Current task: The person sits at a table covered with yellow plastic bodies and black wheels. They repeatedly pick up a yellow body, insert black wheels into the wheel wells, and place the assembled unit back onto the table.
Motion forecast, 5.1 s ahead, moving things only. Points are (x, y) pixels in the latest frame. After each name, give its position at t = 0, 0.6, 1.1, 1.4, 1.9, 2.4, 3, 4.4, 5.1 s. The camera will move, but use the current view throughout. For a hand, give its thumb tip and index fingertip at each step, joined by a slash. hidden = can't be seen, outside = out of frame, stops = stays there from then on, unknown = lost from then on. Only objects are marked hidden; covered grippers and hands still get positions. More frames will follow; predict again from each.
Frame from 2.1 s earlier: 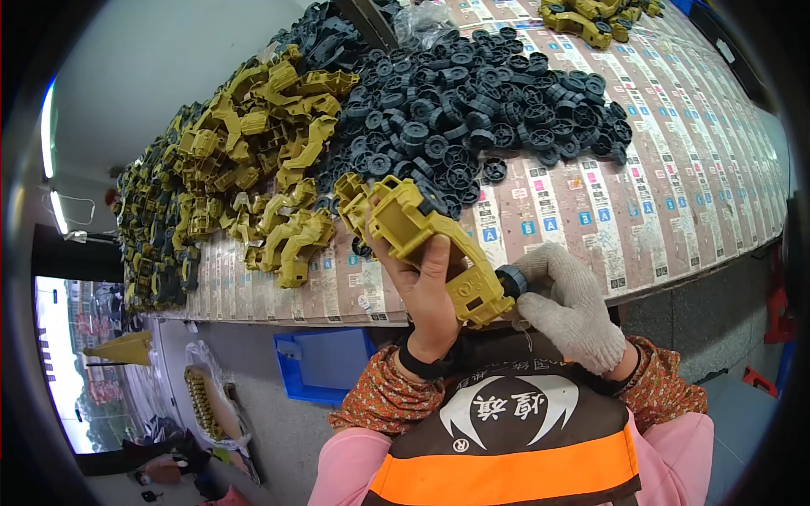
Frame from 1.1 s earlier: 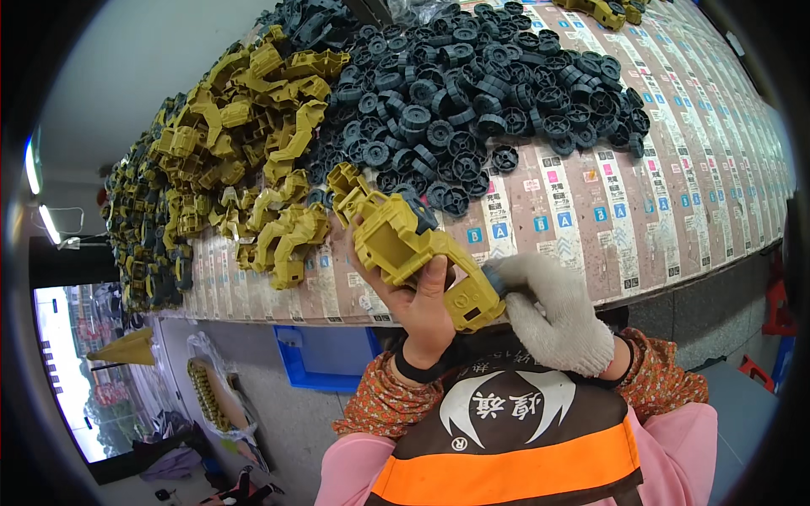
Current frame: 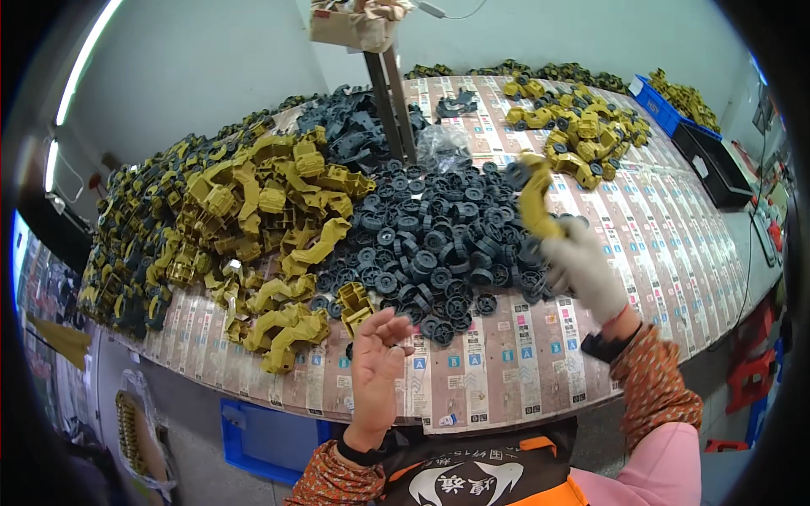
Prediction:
yellow toy car body: (537, 200) (525, 158) (525, 158) (525, 158) hidden hidden hidden hidden hidden
yellow toy car body: (356, 307) (356, 307) (356, 307) (356, 307) (356, 307) (356, 307) (356, 307) (414, 388) (422, 403)
black toy wheel: hidden hidden hidden hidden hidden (441, 332) (434, 325) (456, 361) (457, 357)
left hand: (401, 347)/(387, 307) outside (516, 353)/(505, 330) (439, 400)/(436, 397) (344, 473)/(342, 455) (415, 415)/(414, 407) (281, 459)/(267, 440) (378, 359)/(414, 341) (425, 389)/(427, 374)
right hand: (545, 240)/(548, 235) (562, 167)/(540, 185) (509, 323)/(494, 305) (499, 337)/(493, 312) (496, 323)/(465, 330) (458, 358)/(448, 346) (454, 328)/(447, 320) (460, 372)/(456, 352) (466, 363)/(464, 340)

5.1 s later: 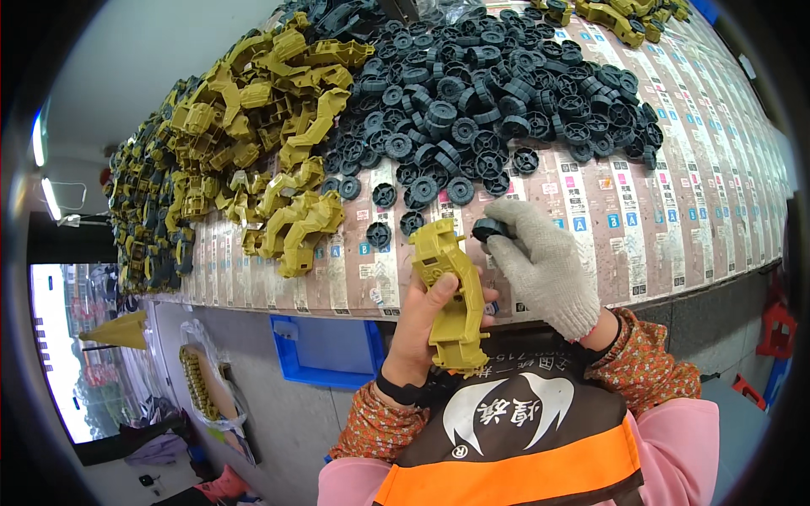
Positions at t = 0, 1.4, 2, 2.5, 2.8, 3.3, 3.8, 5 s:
yellow toy car body: (452, 293) (434, 281) (427, 268) (434, 270) (448, 270) (472, 278) (436, 275) (464, 286)
black toy wheel: (490, 230) (428, 222) (407, 211) hidden hidden hidden hidden hidden
black toy wheel: hidden hidden (478, 273) (485, 301) (505, 282) (540, 244) hidden (432, 263)
black toy wheel: (496, 182) (496, 182) (496, 182) (496, 182) (496, 182) (496, 182) (496, 179) (485, 239)
left hand: (453, 276)/(458, 255) (427, 260)/(437, 246) (410, 244)/(420, 231) (443, 259)/(416, 234) (470, 274)/(426, 235) (404, 270)/(422, 223) (411, 252)/(428, 232) (475, 277)/(432, 227)
right hand: (502, 239)/(497, 208) (502, 168)/(492, 148) (486, 286)/(477, 260) (496, 312)/(481, 286) (502, 313)/(487, 292) (517, 270)/(519, 241) (507, 176)/(527, 171) (496, 251)/(493, 228)

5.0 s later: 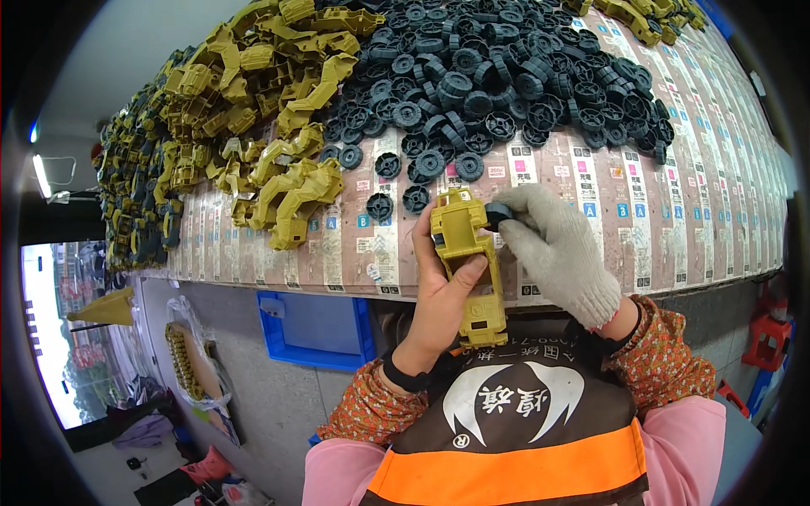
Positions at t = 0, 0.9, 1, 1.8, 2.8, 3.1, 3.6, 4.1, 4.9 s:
yellow toy car body: (468, 266) (479, 264) (478, 265) (429, 255) (427, 262) (427, 260) (426, 252) (425, 251) (486, 141)
black toy wheel: (497, 216) (510, 237) (511, 239) (425, 211) (420, 209) (418, 207) (416, 199) hidden hidden
black toy wheel: hidden hidden hidden hidden (511, 169) (516, 175) (485, 275) (490, 264) hidden
left hand: (483, 256)/(438, 202) (492, 269)/(451, 206) (492, 270)/(451, 207) (436, 239)/(404, 203) (418, 237)/(410, 216) (417, 235)/(408, 214) (415, 230)/(396, 205) (440, 245)/(339, 222) (512, 165)/(401, 100)
right hand: (507, 230)/(504, 206) (513, 249)/(501, 221) (513, 251)/(502, 223) (476, 172)/(479, 158) (520, 177)/(513, 157) (523, 188)/(512, 165) (497, 284)/(479, 261) (505, 309)/(489, 251) (511, 233)/(515, 171)

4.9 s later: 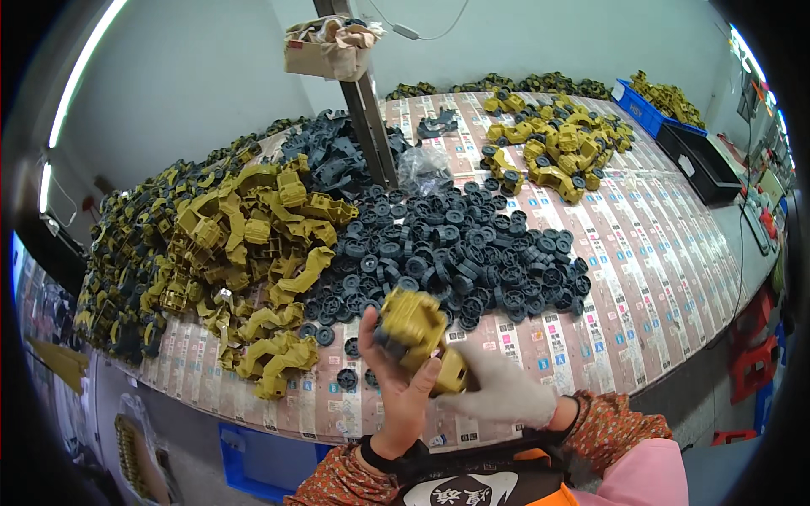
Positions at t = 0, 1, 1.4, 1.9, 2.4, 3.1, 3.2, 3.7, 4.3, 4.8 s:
yellow toy car body: (302, 276) (302, 276) (323, 274) (326, 284) (360, 353) (407, 380) (427, 382) (453, 418) (459, 421) (467, 429)
black toy wheel: hidden hidden hidden hidden hidden hidden hidden (480, 373) (479, 386) (493, 398)
left hand: (438, 358)/(365, 310) (281, 333)/(273, 313) (322, 292)/(307, 283) (346, 307)/(307, 261) (345, 373)/(370, 376) (370, 358)/(416, 342) (406, 361)/(421, 347) (455, 402)/(443, 379) (473, 416)/(446, 376) (480, 427)/(459, 385)
right hand: (442, 399)/(446, 354) (525, 233)/(521, 215) (532, 301)/(525, 280) (476, 275)/(471, 265) (487, 306)/(483, 298) (492, 343)/(493, 324) (518, 349)/(521, 325) (486, 386)/(489, 371) (490, 403)/(486, 382) (497, 419)/(493, 396)

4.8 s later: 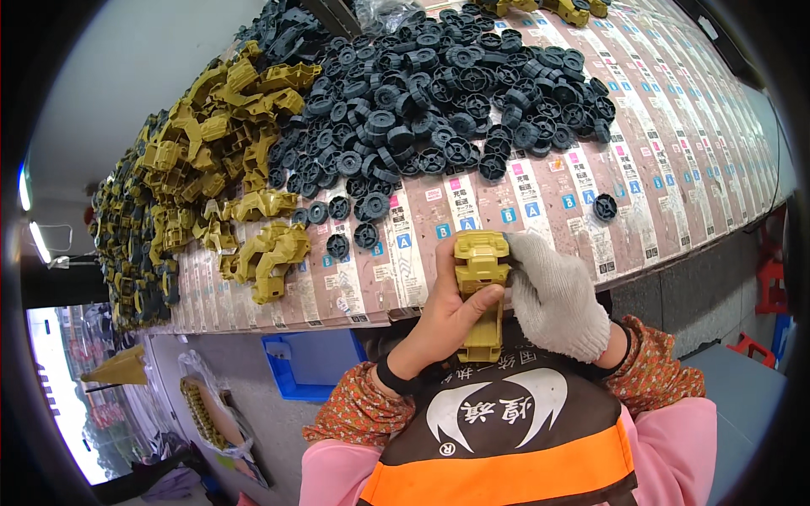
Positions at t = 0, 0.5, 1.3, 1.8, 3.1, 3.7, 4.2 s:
yellow toy car body: (482, 291) (484, 280) (435, 262) (432, 260) (426, 262) (463, 300) (412, 261)
black toy wheel: (509, 247) (504, 229) (427, 201) (425, 200) (414, 200) hidden hidden
black toy wheel: (605, 206) (605, 206) (487, 268) (482, 271) (474, 274) (510, 238) hidden
left hand: (497, 287)/(467, 233) (496, 268)/(472, 227) (429, 236)/(422, 220) (437, 240)/(406, 215) (440, 273)/(373, 227) (462, 275)/(448, 208) (382, 235)/(399, 215)
right hand: (516, 275)/(508, 244) (606, 201)/(605, 179) (499, 275)/(493, 243) (495, 283)/(488, 253) (504, 308)/(477, 266) (500, 267)/(484, 220) (510, 183)/(503, 162)

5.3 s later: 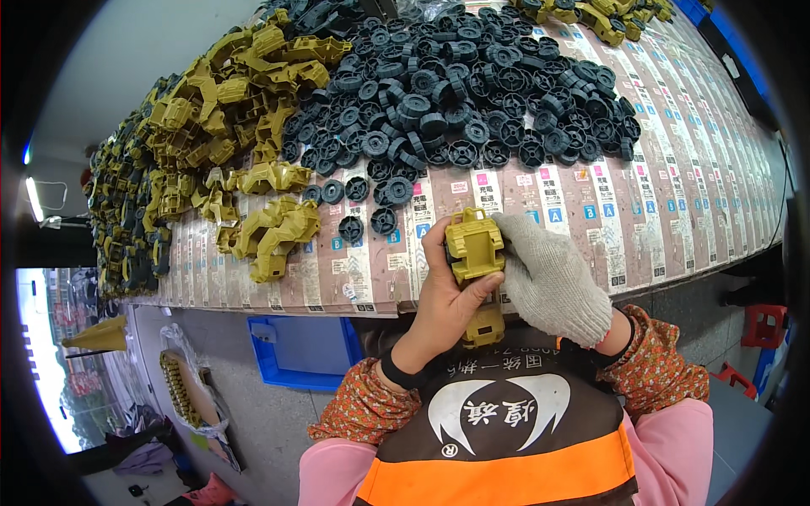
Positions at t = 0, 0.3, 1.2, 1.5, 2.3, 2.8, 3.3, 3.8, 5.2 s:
yellow toy car body: (477, 272) (485, 276) (430, 246) (427, 239) (451, 222) outside hidden hidden hidden
black toy wheel: (504, 240) (517, 248) (428, 193) (421, 187) hidden hidden hidden hidden hidden
black toy wheel: (532, 153) (532, 153) (490, 241) (488, 261) hidden hidden hidden hidden hidden
yellow toy car body: (273, 176) (273, 176) (273, 176) (273, 176) (273, 176) (273, 176) (273, 176) (267, 154) (461, 272)
left hand: (500, 276)/(453, 216) (507, 285)/(470, 220) (435, 224)/(418, 205) (433, 221)/(404, 198) (479, 225)/(391, 176) (396, 210)/(385, 177) (257, 199)/(245, 182) (252, 167)/(251, 145) (454, 244)/(454, 219)
right hand: (507, 258)/(500, 225) (518, 264)/(518, 238) (504, 240)/(504, 224) (497, 274)/(491, 248) (485, 290)/(493, 238) outside (570, 71)/(560, 58) (603, 140)/(599, 128) (508, 227)/(498, 211)

